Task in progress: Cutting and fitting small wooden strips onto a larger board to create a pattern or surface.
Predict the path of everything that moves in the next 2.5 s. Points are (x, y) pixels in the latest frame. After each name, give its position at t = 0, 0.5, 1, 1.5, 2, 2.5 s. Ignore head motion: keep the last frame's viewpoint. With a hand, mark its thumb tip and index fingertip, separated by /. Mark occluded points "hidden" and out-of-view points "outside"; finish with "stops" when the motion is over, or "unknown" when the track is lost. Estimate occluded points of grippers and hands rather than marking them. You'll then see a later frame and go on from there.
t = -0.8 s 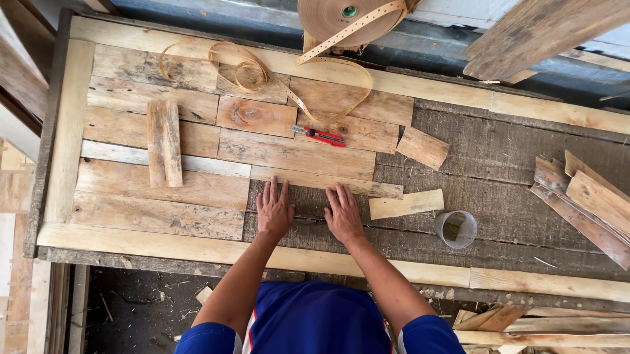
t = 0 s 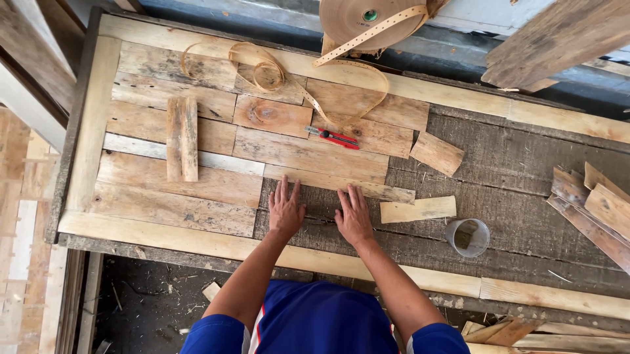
short pale yellow wood strip: (418, 209) (418, 209) (425, 209) (441, 206) (474, 203) (473, 200)
left hand: (302, 206)/(296, 178) (313, 211)/(308, 183) (349, 221)/(347, 195) (352, 214)/(346, 187) (351, 213)/(345, 186) (344, 206)/(345, 189)
right hand: (337, 212)/(341, 189) (352, 222)/(357, 201) (372, 229)/(374, 213) (392, 227)/(397, 210) (401, 214)/(410, 197) (351, 177)/(354, 163)

